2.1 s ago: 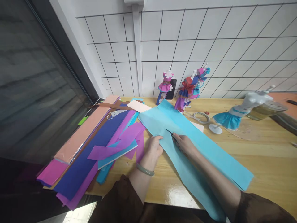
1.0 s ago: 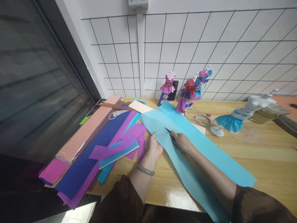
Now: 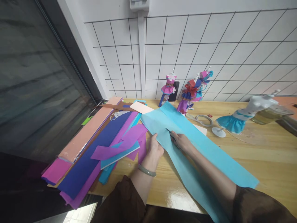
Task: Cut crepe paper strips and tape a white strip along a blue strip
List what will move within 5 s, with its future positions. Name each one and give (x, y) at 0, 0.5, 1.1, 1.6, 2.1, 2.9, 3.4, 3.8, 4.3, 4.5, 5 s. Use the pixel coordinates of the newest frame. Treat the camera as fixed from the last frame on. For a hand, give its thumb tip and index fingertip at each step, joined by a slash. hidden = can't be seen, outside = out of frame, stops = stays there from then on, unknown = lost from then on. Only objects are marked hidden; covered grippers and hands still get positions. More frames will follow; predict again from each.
yellow and black thread snips: (170, 133) (169, 131) (168, 130) (167, 129) (166, 128) (176, 138) (212, 166) (231, 172) (216, 201) (230, 204) (245, 173)
thin light blue crepe paper strip: (185, 170) (185, 170) (186, 170) (186, 169) (185, 169) (184, 170) (184, 173) (194, 183) (201, 177) (208, 173) (206, 183)
left hand: (158, 133)/(162, 130) (158, 133)/(162, 130) (159, 134)/(162, 131) (159, 133)/(163, 131) (159, 134)/(162, 131) (159, 133)/(164, 131) (159, 133)/(161, 131) (174, 144)/(176, 140) (176, 151)/(177, 148) (165, 141)/(166, 138) (158, 135)/(161, 132)
right hand: (171, 131)/(174, 142) (170, 129)/(171, 141) (169, 129)/(171, 140) (168, 128)/(170, 140) (167, 127)/(168, 138) (174, 132)/(177, 145) (211, 172)/(212, 170) (241, 181)/(234, 178) (216, 206)/(215, 206) (233, 210)/(233, 213) (239, 181)/(242, 186)

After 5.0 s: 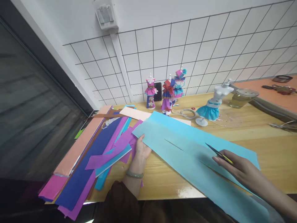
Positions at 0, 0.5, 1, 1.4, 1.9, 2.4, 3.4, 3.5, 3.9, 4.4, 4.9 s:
yellow and black thread snips: (219, 154) (169, 141) (163, 138) (159, 136) (159, 136) (158, 136) (156, 135) (156, 135) (154, 134) (153, 134) (152, 132)
thin light blue crepe paper strip: (191, 170) (180, 164) (178, 162) (177, 162) (177, 162) (177, 162) (176, 163) (177, 163) (176, 162) (176, 162) (174, 160)
right hand: (214, 162)/(219, 166) (170, 137)/(175, 149) (164, 134)/(169, 145) (160, 134)/(164, 144) (159, 134)/(164, 144) (159, 134)/(164, 144) (156, 133)/(162, 142) (156, 133)/(162, 142) (154, 132)/(160, 141) (154, 132)/(160, 141) (152, 131)/(158, 139)

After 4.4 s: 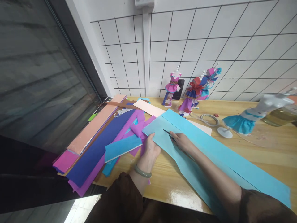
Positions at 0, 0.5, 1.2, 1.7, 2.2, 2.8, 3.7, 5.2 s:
yellow and black thread snips: (168, 133) (167, 131) (164, 130) (163, 129) (163, 129) (161, 127) (159, 126) (155, 123)
thin light blue crepe paper strip: (190, 169) (189, 167) (187, 165) (187, 165) (186, 165) (184, 164) (183, 164) hidden
right hand: (170, 132)/(174, 142) (167, 130)/(172, 140) (165, 129)/(170, 139) (164, 128)/(168, 138) (164, 128)/(167, 138) (161, 126)/(166, 136) (159, 125)/(164, 135) (155, 122)/(160, 130)

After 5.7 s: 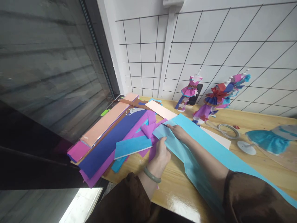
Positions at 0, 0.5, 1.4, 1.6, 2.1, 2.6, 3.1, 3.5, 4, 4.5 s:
yellow and black thread snips: (166, 125) (177, 124) (288, 178) (288, 178) outside outside (274, 192) (261, 158) outside outside
long folded blue crepe paper: (233, 162) (233, 162) (232, 161) (234, 162) (233, 165) (227, 178) (225, 169) (220, 144) (229, 149) (229, 149)
right hand: (166, 125)/(171, 134) (178, 122)/(176, 132) (263, 178)/(266, 183) (266, 178)/(266, 180) (285, 212)/(270, 199) outside/(243, 214) (249, 189)/(243, 182) (243, 159)/(240, 157) (288, 191)/(288, 188) unknown

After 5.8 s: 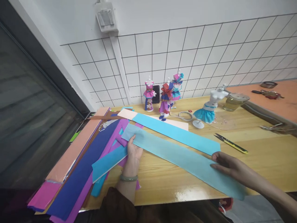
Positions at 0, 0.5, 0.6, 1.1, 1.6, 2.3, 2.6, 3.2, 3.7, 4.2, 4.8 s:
thin light blue crepe paper strip: (179, 155) (191, 152) (192, 151) (193, 154) (193, 154) (193, 154) (193, 154) (193, 154) (197, 154) (189, 153) (179, 151)
short folded blue crepe paper piece: (110, 162) (110, 162) (110, 162) (110, 162) (104, 166) (99, 164) (93, 160) (83, 166) (90, 160) stops
purple crepe paper scraps: (123, 139) (123, 139) (123, 139) (123, 139) (125, 138) (121, 131) (114, 126) (106, 130) stops
left hand: (136, 136)/(137, 133) (142, 136)/(141, 133) (143, 136)/(142, 133) (131, 131)/(133, 128) (129, 149)/(126, 145) (120, 150)/(124, 141) (109, 142)/(114, 132) (111, 144)/(112, 138) (160, 148)/(158, 140) (145, 140)/(143, 137) (136, 139)/(136, 139)
right hand: (211, 165)/(213, 167) (229, 152)/(225, 151) (231, 154)/(226, 153) (223, 157)/(220, 153) (184, 181)/(177, 176) (184, 179)/(178, 174) (184, 178)/(179, 174) (184, 177)/(178, 173) (187, 171)/(181, 164) (192, 165)/(187, 157) (211, 155)/(208, 153)

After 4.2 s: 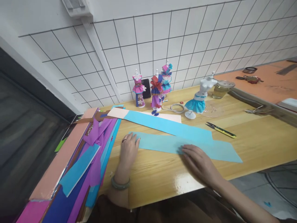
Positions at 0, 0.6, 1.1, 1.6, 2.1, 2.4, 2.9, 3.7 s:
thin light blue crepe paper strip: (183, 146) (174, 145) (176, 140) (177, 133) (174, 144) stops
left hand: (139, 139)/(137, 135) (130, 139)/(129, 138) (129, 136)/(126, 130) (124, 137)/(125, 135) (121, 140)/(125, 137) (124, 138)/(129, 132) (138, 139)/(140, 135) (126, 138)/(126, 138)
right hand: (187, 158)/(182, 150) (204, 145)/(202, 142) (207, 141)/(204, 135) (214, 137)/(211, 134) (208, 154)/(204, 150) (207, 156)/(201, 151) (203, 144)/(198, 139) (198, 142)/(196, 140)

